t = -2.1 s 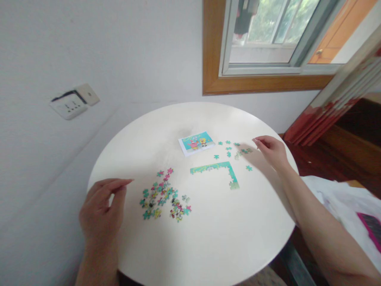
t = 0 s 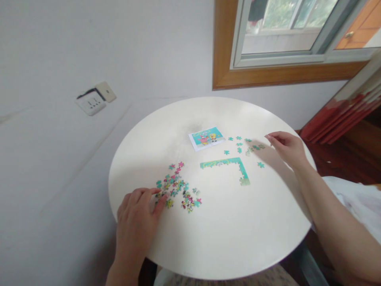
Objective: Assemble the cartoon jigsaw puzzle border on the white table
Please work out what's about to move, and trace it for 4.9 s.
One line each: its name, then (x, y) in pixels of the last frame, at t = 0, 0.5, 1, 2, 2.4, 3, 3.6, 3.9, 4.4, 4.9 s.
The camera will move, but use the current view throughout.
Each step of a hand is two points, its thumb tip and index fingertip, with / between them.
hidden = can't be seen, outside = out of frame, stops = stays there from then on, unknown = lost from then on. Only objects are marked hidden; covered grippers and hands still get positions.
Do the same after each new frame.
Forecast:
left hand: (163, 195)/(158, 192) (164, 196)/(163, 195) (164, 198)/(160, 195) (168, 199)/(164, 192) (168, 198)/(166, 195) (164, 195)/(166, 189) (166, 198)/(167, 200) (166, 195)/(165, 200) (166, 195)/(165, 193) (166, 193)/(166, 193)

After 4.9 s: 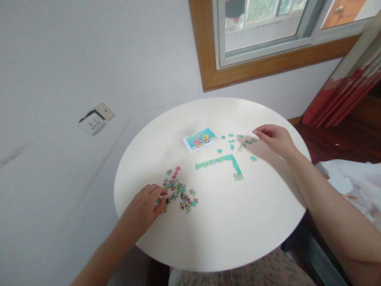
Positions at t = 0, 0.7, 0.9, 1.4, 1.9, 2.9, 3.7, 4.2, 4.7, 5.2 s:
teal puzzle piece with black and white patch: hidden hidden hidden hidden hidden (167, 205) (183, 174) (214, 152) (216, 154) (214, 158)
left hand: (165, 197)/(166, 197) (168, 201)/(167, 198) (167, 202)/(167, 199) (165, 205)/(171, 195) (159, 205)/(164, 193) (167, 208)/(169, 201) (183, 176)/(187, 178) (212, 158)/(215, 161) (216, 160)/(218, 163) (215, 164)/(218, 166)
right hand: (254, 132)/(253, 134) (254, 132)/(253, 134) (254, 132)/(253, 135) (244, 140)/(243, 141) (176, 201)/(172, 197) (176, 203)/(171, 201) (189, 169)/(190, 174) (218, 148)/(216, 153) (217, 150)/(219, 156) (217, 154)/(219, 161)

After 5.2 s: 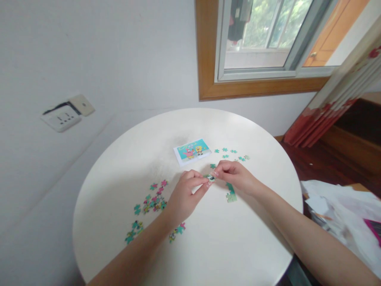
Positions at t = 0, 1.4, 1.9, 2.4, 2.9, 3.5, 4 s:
teal puzzle piece with black and white patch: (211, 178) (232, 157) stops
pale green puzzle piece: hidden hidden hidden hidden (168, 214) (195, 182) (203, 187)
left hand: (209, 183)/(212, 185) (194, 173)/(198, 171) (169, 174)/(175, 166) (166, 225)/(170, 213) (170, 217)/(169, 217) (187, 184)/(184, 187) (201, 196)/(203, 197)
right hand: (213, 173)/(213, 180) (235, 151)/(235, 154) (242, 143)/(243, 148) (244, 142)/(245, 148) (243, 143)/(244, 148) (199, 183)/(198, 196) (202, 185)/(206, 194)

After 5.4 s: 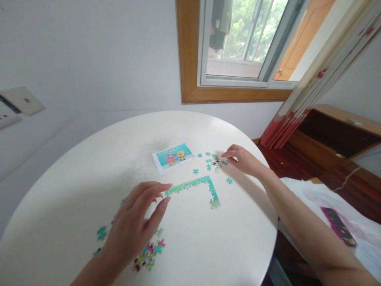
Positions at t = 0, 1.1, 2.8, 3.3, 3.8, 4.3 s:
left hand: (164, 198)/(169, 189) (159, 195)/(165, 187) (155, 195)/(163, 191) (156, 202)/(168, 197) unknown
right hand: (229, 157)/(221, 158) (244, 154)/(238, 145) (243, 153)/(236, 147) stops

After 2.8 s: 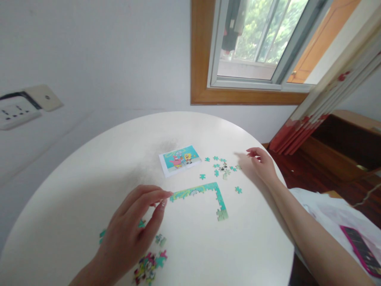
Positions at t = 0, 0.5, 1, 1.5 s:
left hand: (161, 202)/(169, 198) (161, 211)/(174, 206) unknown

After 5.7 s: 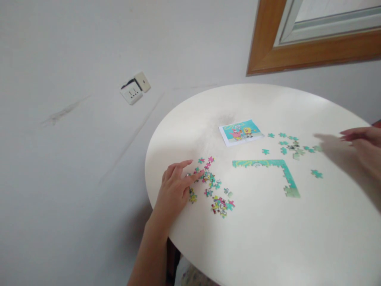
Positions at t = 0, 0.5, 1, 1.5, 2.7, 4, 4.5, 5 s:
left hand: (184, 181)/(204, 172) (192, 183)/(206, 171) (192, 184)/(205, 169) (190, 191)/(208, 190) (206, 202)/(223, 200) (192, 187)/(207, 185) (194, 189)/(204, 191) (187, 182)/(193, 180)

